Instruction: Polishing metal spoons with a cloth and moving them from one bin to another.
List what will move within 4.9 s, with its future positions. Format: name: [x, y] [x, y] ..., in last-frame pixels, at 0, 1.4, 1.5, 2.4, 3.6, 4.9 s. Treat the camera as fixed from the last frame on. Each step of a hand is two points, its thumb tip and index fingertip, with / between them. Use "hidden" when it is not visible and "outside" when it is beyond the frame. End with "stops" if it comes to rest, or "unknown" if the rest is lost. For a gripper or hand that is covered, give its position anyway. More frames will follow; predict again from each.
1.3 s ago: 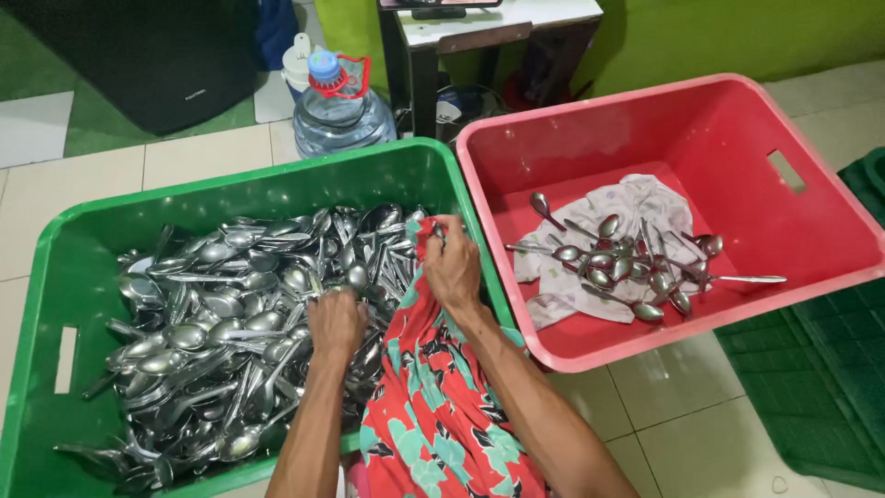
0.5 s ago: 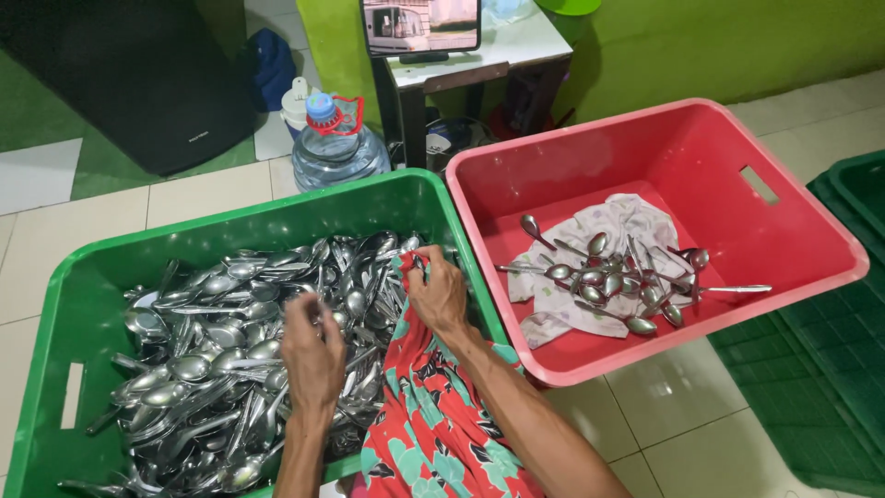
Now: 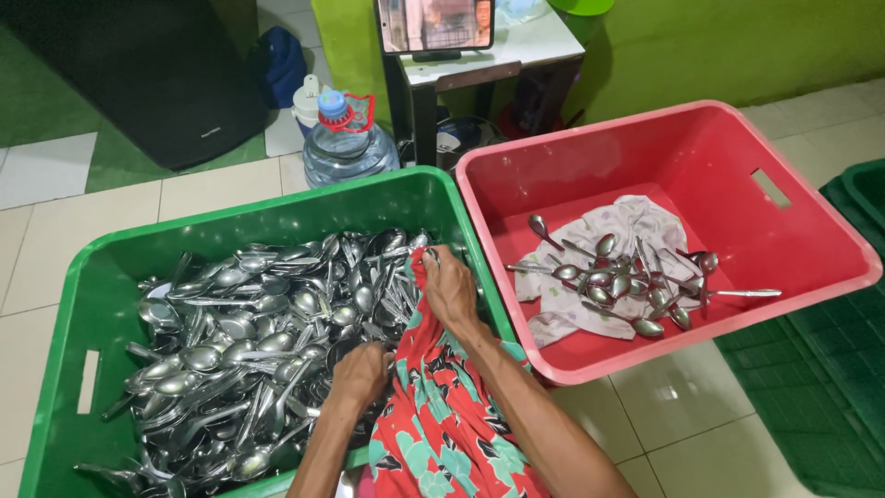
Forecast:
metal spoon: hidden [358, 311] [361, 311] [354, 318] [381, 300] [362, 281]
left hand: [391, 357]/[382, 362] [356, 314]/[372, 332] [362, 317]/[374, 335] [344, 323]/[358, 329] [375, 329]/[373, 343] [353, 313]/[371, 323]
right hand: [427, 260]/[423, 253] [375, 296]/[373, 285] [380, 288]/[378, 284] [404, 267]/[400, 251] [416, 265]/[407, 257] [384, 283]/[376, 278]

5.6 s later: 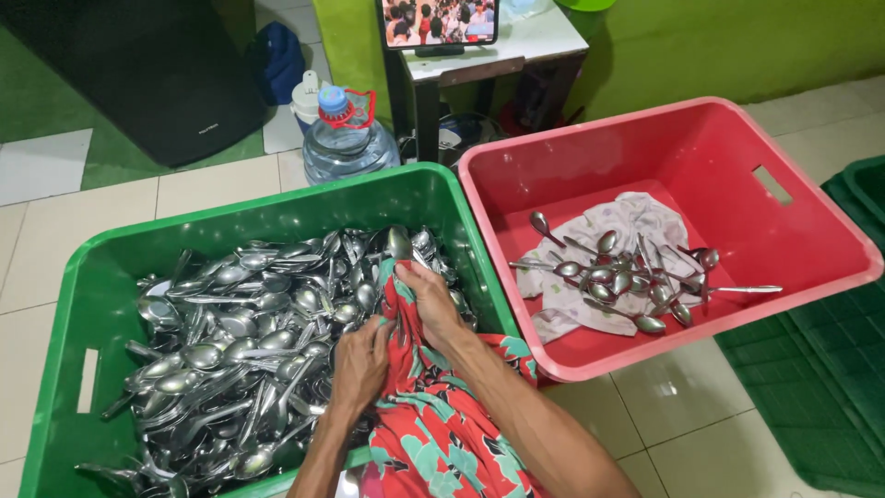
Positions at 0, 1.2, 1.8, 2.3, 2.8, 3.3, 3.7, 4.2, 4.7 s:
metal spoon: [394, 274] [335, 305] [340, 320] [381, 269] [402, 322] [356, 265] [337, 285] [338, 303] [399, 310]
left hand: [389, 323]/[395, 342] [288, 254]/[306, 260] [285, 338]/[298, 324] [374, 305]/[391, 306] [400, 335]/[402, 360] [342, 301]/[355, 300] [349, 264]/[361, 278] [303, 288]/[318, 289] [391, 344]/[406, 366]
right hand: [397, 265]/[396, 259] [347, 325]/[359, 341] [376, 309]/[371, 312] [374, 298]/[367, 288] [418, 257]/[413, 258] [359, 303]/[352, 292] [362, 326]/[365, 325] [378, 302]/[381, 302] [416, 253]/[412, 265]

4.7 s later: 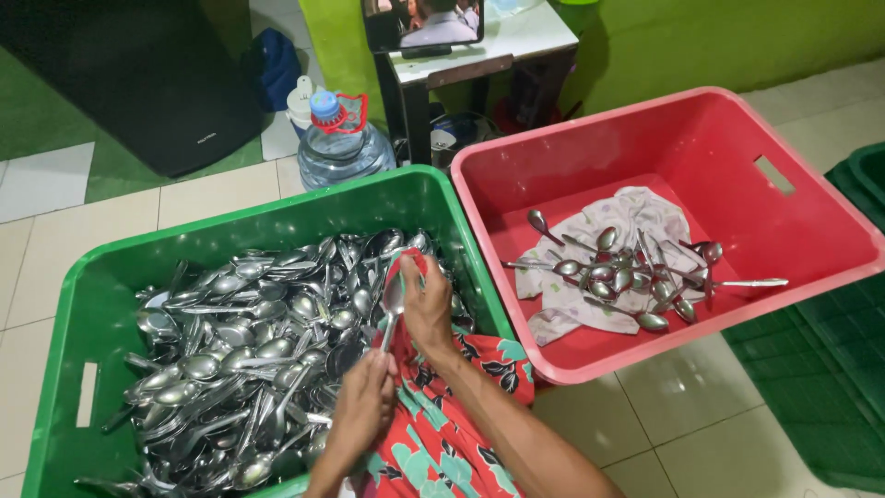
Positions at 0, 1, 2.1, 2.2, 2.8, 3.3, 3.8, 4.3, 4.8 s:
metal spoon: [391, 318] [345, 312] [387, 360] [387, 353] [393, 349] [381, 245] [580, 254] stops
left hand: [382, 355]/[398, 377] [346, 315]/[344, 307] [355, 310]/[389, 320] [357, 320]/[384, 329] [395, 342]/[408, 352] [388, 276]/[403, 264] [362, 333]/[352, 339] [362, 335]/[360, 344] [315, 313]/[307, 301]
right hand: [403, 261]/[401, 273] [361, 312]/[357, 325] [381, 298]/[376, 287] [394, 286]/[389, 281] [396, 275]/[395, 280] [376, 320]/[381, 316] [400, 298]/[403, 284] stops

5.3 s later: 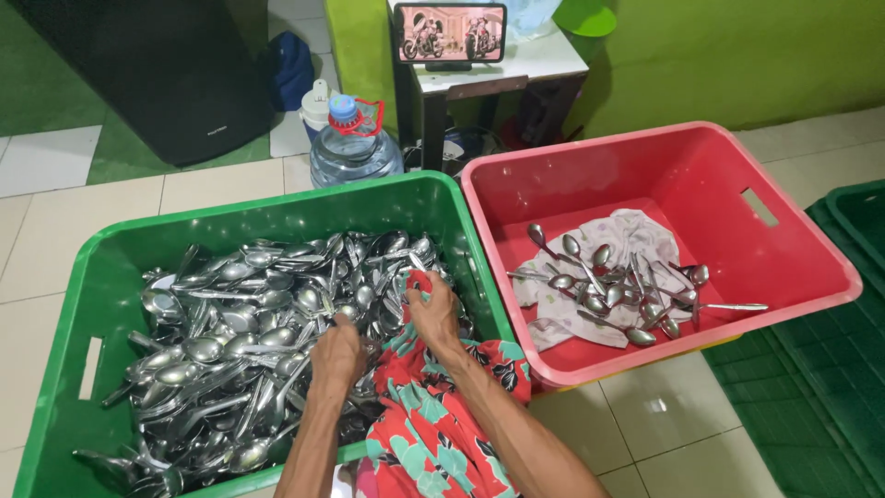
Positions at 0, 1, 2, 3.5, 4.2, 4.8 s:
red and teal floral cloth: [431, 412] [432, 397] [434, 404] [429, 387] [436, 400] [434, 400]
metal spoon: [342, 320] [364, 261] [393, 286] [342, 274] [400, 296] [398, 287]
left hand: [354, 345]/[341, 326] [361, 294]/[363, 296] [380, 319]/[389, 335] [335, 311]/[353, 311] [393, 325]/[400, 337] [383, 322]/[393, 330]
right hand: [407, 294]/[409, 283] [432, 262]/[441, 255] [420, 261]/[429, 240] [423, 275]/[416, 267] [422, 273]/[419, 273] [419, 276]/[411, 260]

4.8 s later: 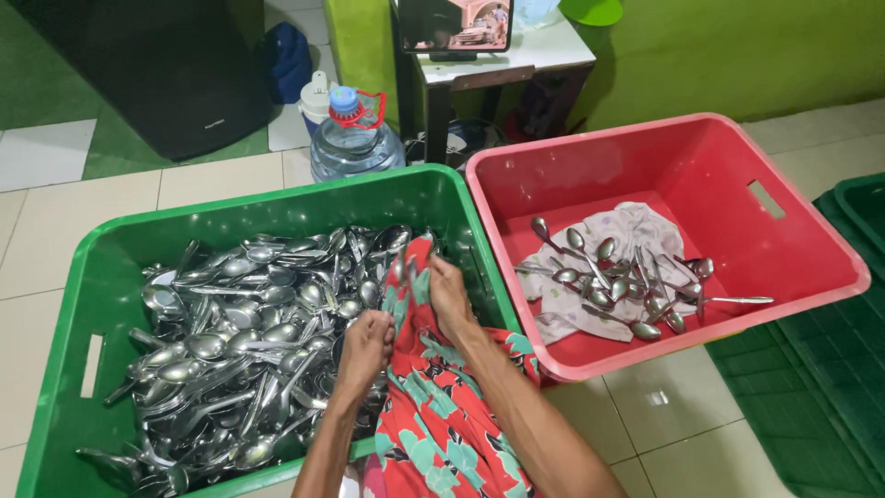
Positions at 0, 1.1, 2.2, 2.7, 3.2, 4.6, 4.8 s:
red and teal floral cloth: [437, 394] [435, 400] [430, 421] [436, 399] stops
metal spoon: [400, 282] [410, 269] [327, 328] [417, 302] [415, 307] [421, 310] [390, 297]
left hand: [385, 317]/[395, 325] [395, 324]/[365, 283] [275, 291]/[309, 299] [401, 343]/[401, 358] [401, 336]/[398, 347] [402, 327]/[407, 351] [382, 323]/[393, 323]
right hand: [421, 270]/[412, 255] [424, 275]/[425, 285] [361, 338]/[369, 355] [448, 253]/[450, 275] [425, 261]/[420, 264] [431, 261]/[432, 278] [392, 290]/[390, 279]

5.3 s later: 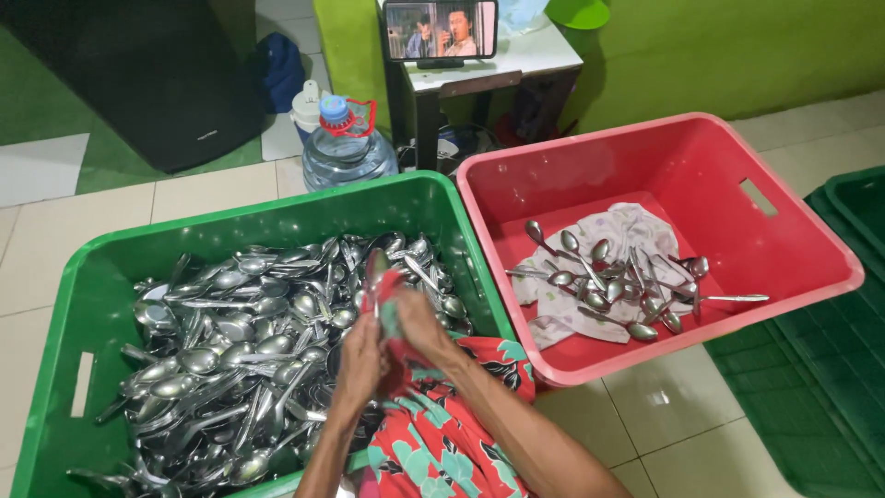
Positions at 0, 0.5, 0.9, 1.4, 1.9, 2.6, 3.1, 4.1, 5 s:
metal spoon: [375, 288] [354, 312] [320, 342] [316, 309] [370, 324] [382, 322] [388, 342] [376, 304] [376, 354]
left hand: [370, 321]/[392, 329] [353, 315]/[358, 297] [278, 313]/[294, 309] [319, 319]/[335, 310] [361, 328]/[378, 332] [372, 331]/[377, 331] [392, 330]/[396, 328] [376, 324]/[389, 327] [332, 291]/[360, 288]
right hand: [394, 307]/[388, 322] [369, 333]/[384, 350] [355, 363]/[379, 375] [388, 302]/[379, 282] [395, 294]/[389, 291] [411, 273]/[404, 278] [394, 286]/[390, 287] [409, 274]/[402, 274] [355, 329]/[362, 347]

